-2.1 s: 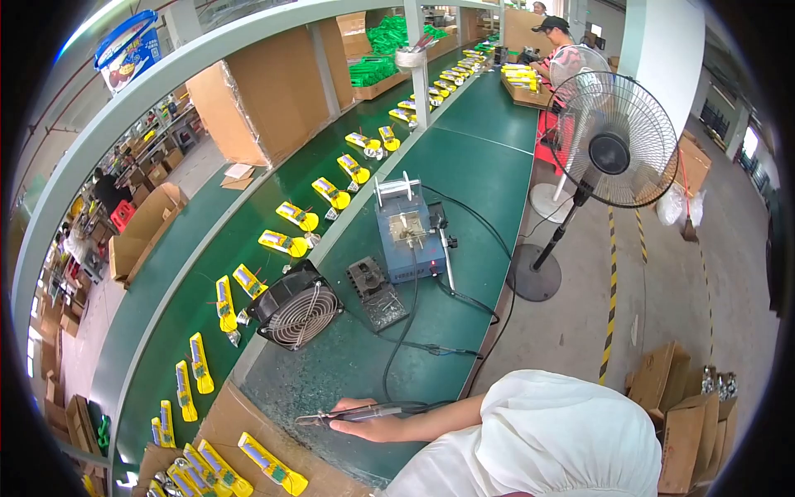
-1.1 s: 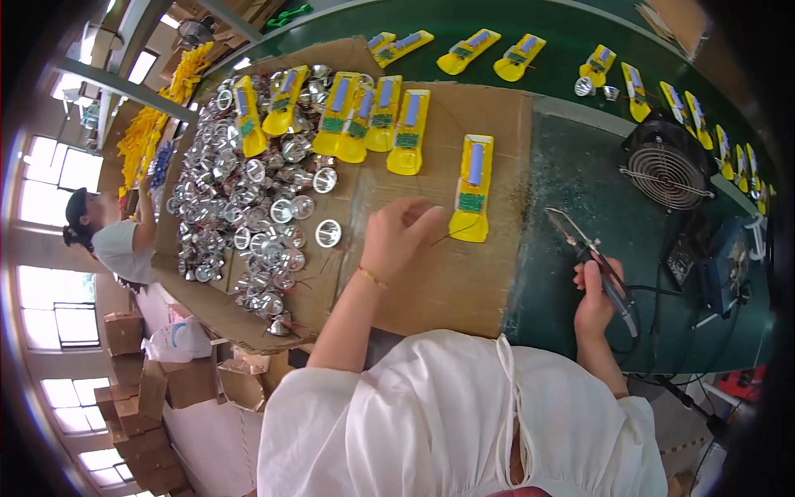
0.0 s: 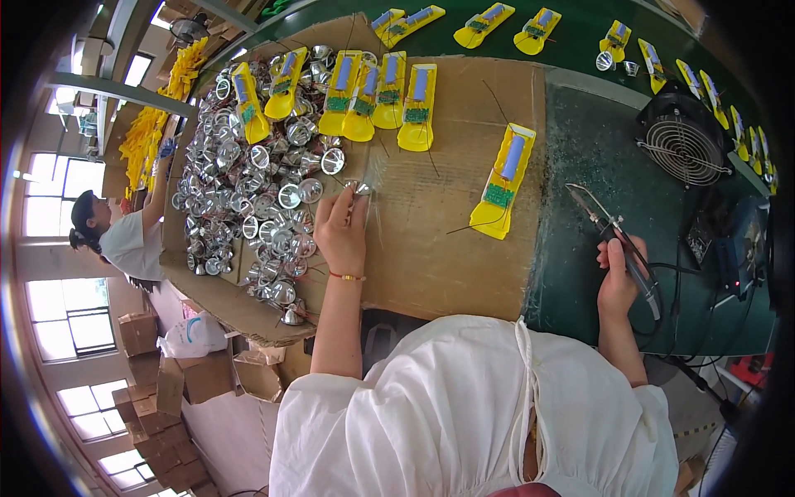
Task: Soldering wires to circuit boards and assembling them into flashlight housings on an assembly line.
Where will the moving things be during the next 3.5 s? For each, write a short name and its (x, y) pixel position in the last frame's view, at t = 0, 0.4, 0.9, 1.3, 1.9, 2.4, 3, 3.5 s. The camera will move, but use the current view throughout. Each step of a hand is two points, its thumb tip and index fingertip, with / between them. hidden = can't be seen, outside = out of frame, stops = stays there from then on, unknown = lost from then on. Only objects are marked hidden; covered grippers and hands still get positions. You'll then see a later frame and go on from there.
soldering iron: (627, 252) (624, 262) (580, 260) (558, 269) (574, 274) (586, 267) (583, 269) (606, 272)
silver reflector with wires: (356, 191) (439, 223) (461, 218) (443, 244) (448, 243) hidden hidden hidden
left hand: (363, 200)/(357, 189) (429, 203)/(428, 196) (480, 213)/(476, 212) (456, 212)/(450, 214) (459, 212)/(452, 215) (479, 210)/(472, 212) stops
right hand: (615, 238)/(615, 230) (605, 245)/(609, 237) (554, 248)/(564, 239) (531, 251)/(536, 249) (554, 260)/(558, 250) (559, 255)/(569, 246) (558, 258)/(567, 249) (585, 255)/(591, 248)

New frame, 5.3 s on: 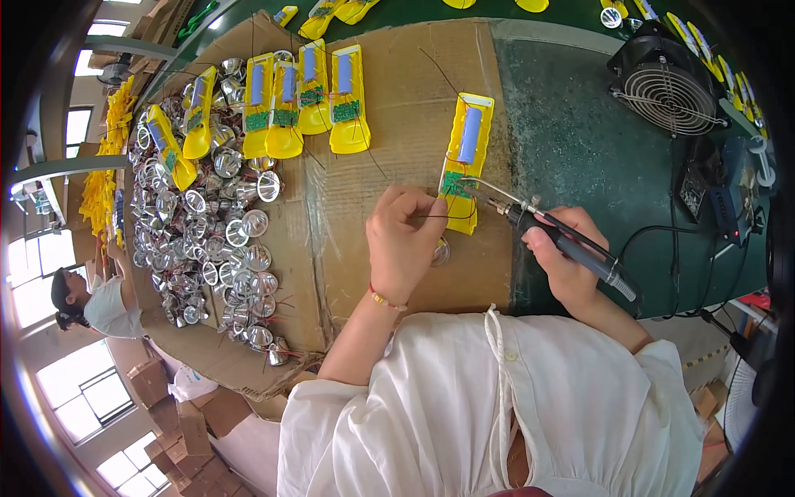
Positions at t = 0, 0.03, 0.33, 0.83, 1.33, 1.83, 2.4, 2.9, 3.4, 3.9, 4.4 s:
soldering iron: (562, 241) (561, 241) (561, 242) (606, 242) (612, 245) (611, 242) (616, 227) (622, 222) (602, 222) (602, 234) (602, 246)
yellow flashlight housing with circuit board: (466, 163) (466, 163) (466, 163) (466, 163) (586, 16) (624, 9) stops
yellow flashlight housing with circuit board: (532, 4) (532, 4) (532, 4) (532, 4) (532, 4) outside (454, 100) (471, 158) stops
yellow flashlight housing with circuit board: (460, 4) (460, 4) (460, 4) (460, 4) (460, 4) outside (390, 91) (389, 107) stops
silver reflector with wires: (440, 251) (440, 251) (440, 251) (440, 251) (574, 61) (607, 27) stops
silver reflector with wires: (267, 186) (267, 186) (267, 186) (267, 186) (267, 186) (267, 186) (267, 186) (261, 185) (305, 202) (362, 225) (432, 253)
left hand: (439, 203)/(434, 205) (440, 203)/(434, 204) (440, 203)/(435, 206) (427, 194)/(424, 198) (551, 27)/(537, 29) outside (430, 141)/(425, 141) (278, 167)/(245, 175) (219, 198)/(213, 188) (404, 208)/(406, 194) (407, 213)/(406, 207)
right hand: (532, 231)/(541, 219) (531, 231)/(539, 220) (534, 231)/(540, 221) (588, 230)/(594, 222) (589, 237)/(600, 228) (589, 234)/(605, 222) (603, 221)/(610, 214) (609, 212)/(611, 204) (584, 218)/(589, 210) (581, 213)/(585, 207) (578, 228)/(586, 219)

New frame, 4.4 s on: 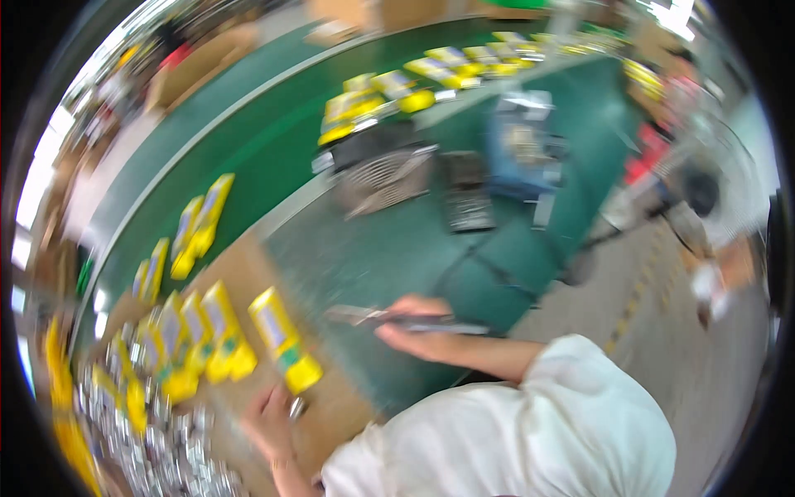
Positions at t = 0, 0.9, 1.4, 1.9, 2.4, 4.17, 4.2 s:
soldering iron: (410, 323) (379, 343) (378, 337) (387, 335) (385, 345) (425, 304) (424, 302)
silver reflector with wires: (297, 406) (290, 172) stops
left hand: (280, 388)/(279, 384) (297, 366)/(301, 370) (296, 366)/(300, 370) (291, 366)/(293, 369) (310, 358)/(306, 362) (298, 372)/(296, 369) (299, 367)/(298, 365)
right hand: (380, 328)/(384, 317) (355, 351)/(359, 338) (353, 344)/(357, 334) (363, 341)/(365, 328) (360, 351)/(364, 340) (410, 307)/(414, 297) (409, 306)/(414, 297)

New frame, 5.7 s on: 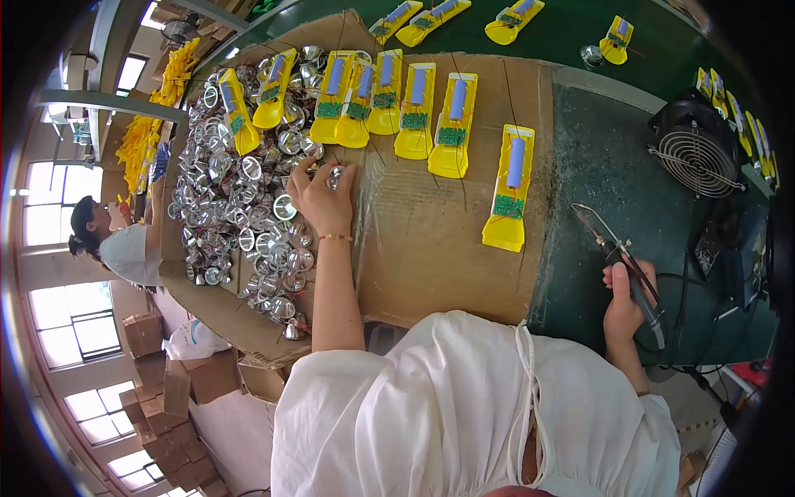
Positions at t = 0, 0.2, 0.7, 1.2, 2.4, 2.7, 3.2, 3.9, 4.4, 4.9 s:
soldering iron: (630, 273) (626, 281) (598, 289) (586, 271) (605, 281) (604, 284) (601, 279) stops
silver reflector with wires: (334, 178) (347, 200) (453, 230) hidden hidden hidden hidden hidden hidden hidden
left hand: (344, 168)/(329, 161) (353, 183)/(346, 179) (481, 221)/(479, 222) (499, 219)/(491, 224) (474, 222)/(470, 217) (477, 223)/(472, 216) (466, 213)/(459, 212) (472, 216)/(466, 213) (466, 205)/(459, 202) (471, 207)/(465, 208)
right hand: (620, 264)/(624, 256) (615, 269)/(620, 261) (574, 275)/(585, 266) (564, 254)/(572, 249) (591, 266)/(594, 259) (588, 267)/(590, 260) (585, 260)/(587, 256) stops

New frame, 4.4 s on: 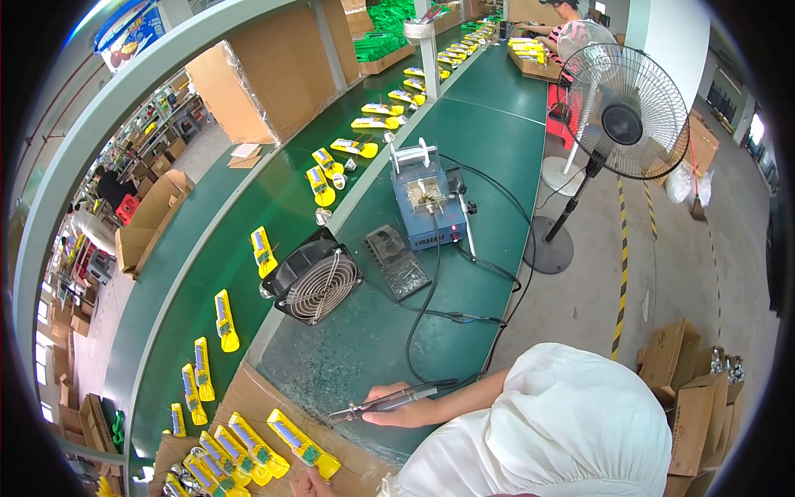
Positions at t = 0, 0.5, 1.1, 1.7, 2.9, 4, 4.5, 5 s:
left hand: (313, 468)/(311, 469) (316, 465)/(318, 468) (320, 466)/(318, 468) (320, 465)/(317, 467) (331, 458)/(331, 459) (318, 467)/(308, 464) (317, 465)/(312, 466) (312, 465)/(314, 467)

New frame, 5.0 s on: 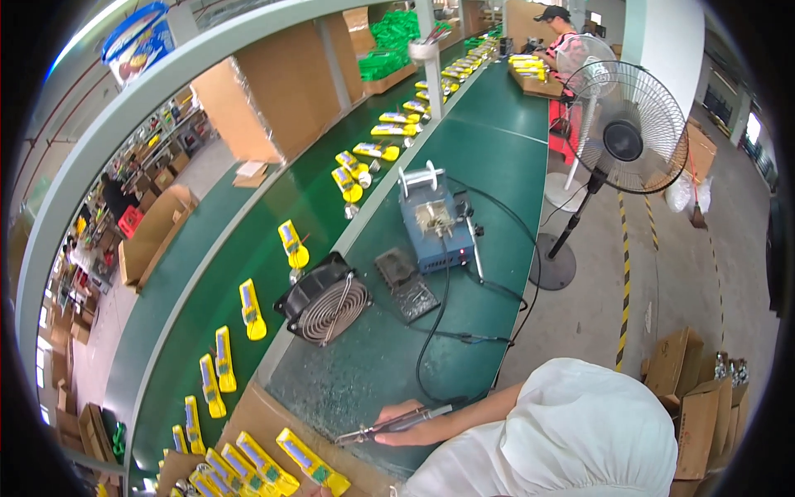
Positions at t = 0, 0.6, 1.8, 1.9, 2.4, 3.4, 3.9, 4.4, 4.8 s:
soldering iron: (400, 422) (404, 438) (391, 439) (393, 437) (413, 399) (407, 412) (413, 400) (424, 394) (413, 384)
yellow flashlight housing with circuit board: (252, 309) (252, 309) (252, 309) (252, 309) (252, 309) (260, 335) (254, 465) stops
yellow flashlight housing with circuit board: (225, 359) (225, 359) (225, 359) (225, 359) (225, 359) (225, 359) (225, 359) (242, 337) (246, 464)
yellow flashlight housing with circuit board: (211, 385) (211, 385) (211, 385) (211, 385) (211, 385) (211, 385) (211, 385) (225, 359) (233, 483)
silver reflector with wires: hidden hidden (368, 483) (368, 483) (254, 321) stops
left hand: (323, 489)/(325, 491) (337, 491)/(337, 492) (338, 481)/(339, 483) (338, 481)/(339, 484) (332, 483)/(335, 487) (257, 364)/(252, 370) (251, 450)/(241, 447) (240, 360)/(237, 358) (258, 481)/(255, 479)
right hand: (379, 438)/(378, 431) (387, 453)/(383, 443) (378, 450)/(377, 439) (379, 447)/(377, 436) (402, 409)/(401, 400) (389, 422)/(385, 414) (394, 413)/(396, 403) (411, 408)/(414, 397) (406, 391)/(405, 384)

